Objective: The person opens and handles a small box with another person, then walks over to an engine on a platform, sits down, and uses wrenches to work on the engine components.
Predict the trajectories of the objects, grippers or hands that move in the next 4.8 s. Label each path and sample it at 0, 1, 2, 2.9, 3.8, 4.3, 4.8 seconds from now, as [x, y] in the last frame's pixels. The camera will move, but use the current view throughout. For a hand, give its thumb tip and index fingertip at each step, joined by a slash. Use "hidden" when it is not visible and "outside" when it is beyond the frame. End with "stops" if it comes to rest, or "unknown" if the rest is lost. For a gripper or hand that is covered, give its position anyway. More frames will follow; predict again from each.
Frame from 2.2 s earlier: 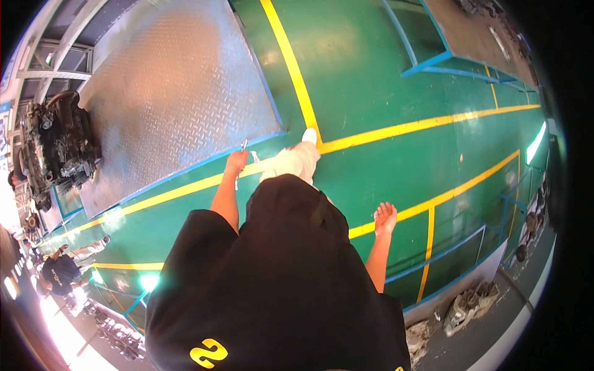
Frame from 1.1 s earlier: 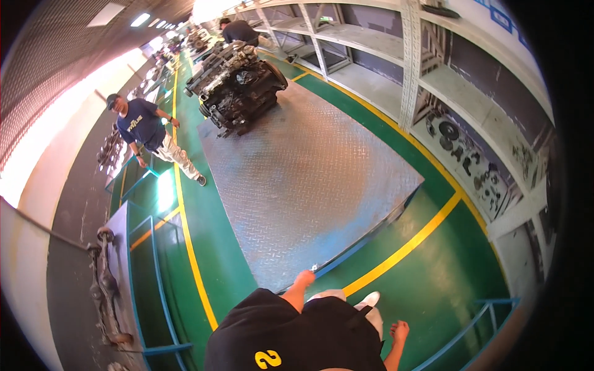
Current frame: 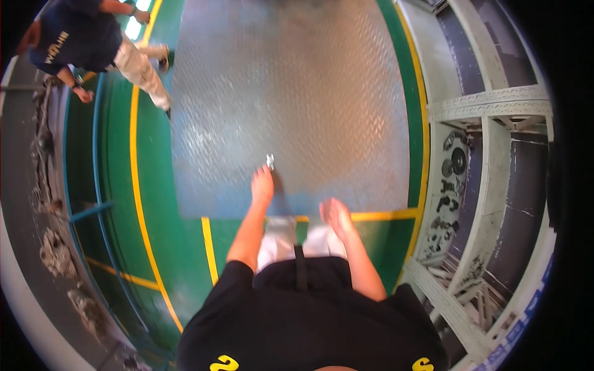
left hand: [266, 175]/[262, 167] [250, 181]/[277, 152] [224, 357]/[209, 341] outside/[248, 360] outside stops
right hand: [333, 198]/[327, 200] [337, 113]/[313, 90] [212, 362]/[186, 353] outside outside outside outside

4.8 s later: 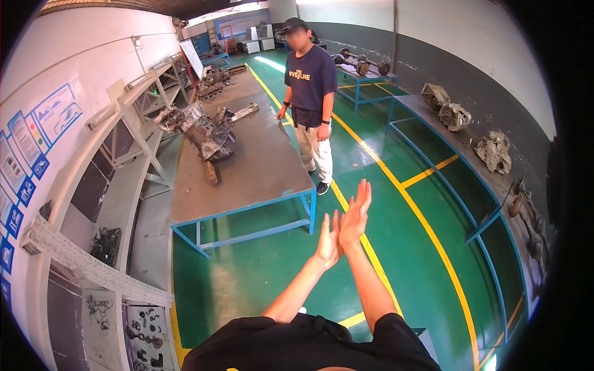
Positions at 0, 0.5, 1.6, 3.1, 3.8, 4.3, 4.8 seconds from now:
left hand: [324, 215]/[340, 212] [321, 214]/[339, 210] [268, 206]/[276, 201] [286, 221]/[290, 224] [317, 268]/[316, 277] [378, 278]/[390, 268] [369, 328]/[366, 339]
right hand: [363, 208]/[369, 182] [348, 209]/[358, 178] [387, 206]/[377, 197] [357, 236]/[356, 240] [345, 266]/[348, 258] [367, 294]/[360, 282] [360, 339]/[374, 335]

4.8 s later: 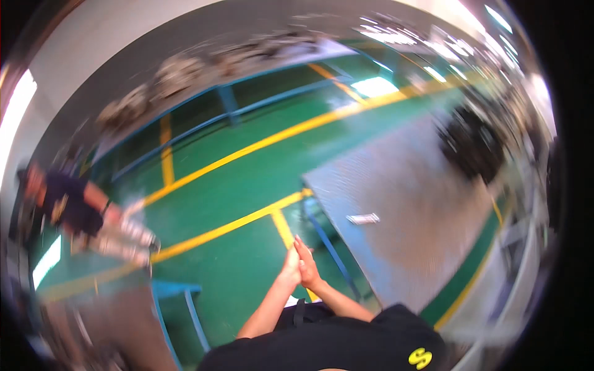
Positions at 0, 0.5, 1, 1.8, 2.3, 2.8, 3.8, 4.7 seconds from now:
small orange and blue box: hidden hidden hidden hidden hidden hidden [399, 259] [389, 244]
left hand: [292, 244]/[305, 244] [376, 264]/[382, 250] [336, 262]/[335, 258] [290, 245]/[288, 246] [291, 241]/[289, 243] [303, 231]/[301, 231] [384, 242]/[387, 239] [387, 239]/[389, 232]
right hand: [300, 257]/[298, 241] [387, 252]/[373, 242] [344, 333]/[345, 335] [335, 311]/[342, 306] [344, 278]/[347, 274] [346, 272]/[346, 267] [403, 262]/[406, 260] [394, 245]/[398, 240]

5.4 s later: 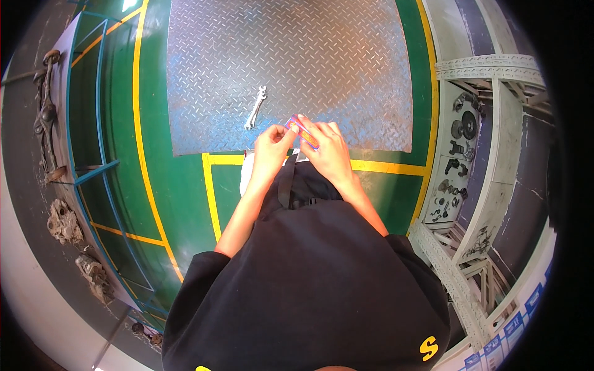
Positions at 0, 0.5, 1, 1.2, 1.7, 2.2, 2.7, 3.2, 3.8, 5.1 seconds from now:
small orange and blue box: [303, 133] [310, 124] [309, 126] [309, 127] [314, 127] [311, 153] [331, 148] [327, 141] [321, 137] [315, 139]
left hand: [294, 129]/[289, 134] [292, 129]/[294, 136] [290, 133]/[294, 135] [290, 134]/[294, 135] [284, 131]/[287, 134] [266, 113]/[261, 115] [261, 111]/[256, 113] [301, 133]/[303, 126] [313, 143]/[316, 134] [306, 148]/[312, 137]
right hand: [306, 142]/[303, 117] [312, 140]/[306, 116] [314, 142]/[305, 119] [314, 143]/[303, 120] [312, 132]/[313, 120] [312, 150]/[312, 152] [332, 148]/[331, 149] [328, 148]/[328, 137] [323, 143]/[325, 130] [320, 141]/[320, 135]

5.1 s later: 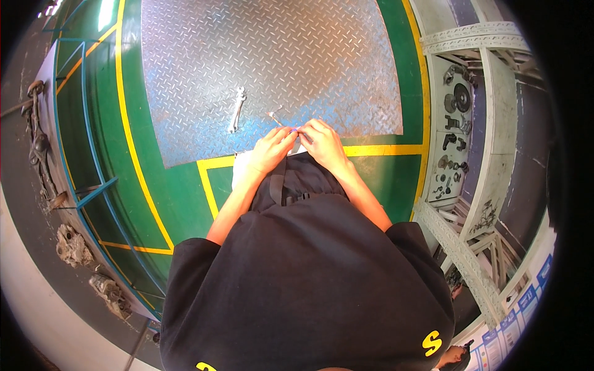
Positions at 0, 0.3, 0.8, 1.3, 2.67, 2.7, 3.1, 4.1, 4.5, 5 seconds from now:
small orange and blue box: [298, 134] [295, 138] [294, 140] [295, 142] [294, 156] [294, 157] [294, 152] [292, 139] stops
left hand: [290, 144]/[294, 133] [291, 148]/[297, 137] [293, 143]/[293, 135] [293, 146]/[294, 138] [293, 159]/[296, 150] [293, 159]/[295, 150] [295, 155]/[294, 150] [292, 146]/[294, 137] stops
right hand: [303, 136]/[302, 130] [302, 137]/[304, 133] [304, 141]/[305, 135] [308, 135]/[307, 130] [310, 156]/[306, 148] [310, 156]/[306, 149] [310, 153]/[310, 149] [298, 135]/[299, 132] [300, 137]/[301, 132] [298, 132]/[299, 128]

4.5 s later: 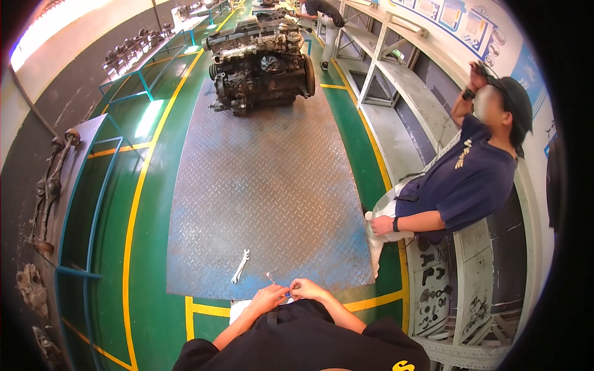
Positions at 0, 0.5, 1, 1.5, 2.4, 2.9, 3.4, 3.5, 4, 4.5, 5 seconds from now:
small orange and blue box: [288, 294] [284, 293] [273, 279] [274, 284] [281, 281] stops
left hand: [284, 298]/[287, 290] [283, 298]/[285, 289] [280, 281]/[268, 272] [280, 286]/[268, 272] [286, 284]/[278, 270] [289, 282]/[282, 267] [285, 285]/[279, 270] [285, 285]/[280, 270] [289, 285]/[284, 271] [289, 286]/[284, 272] [288, 290]/[283, 276]
right hand: [290, 293]/[290, 290] [288, 290]/[289, 287] [289, 280]/[287, 272] [283, 302]/[277, 290] [290, 298]/[284, 289] [294, 296]/[288, 285] [298, 294]/[292, 288] [294, 295]/[290, 294] [297, 296]/[295, 296] [300, 288]/[298, 287] [310, 283]/[307, 281]

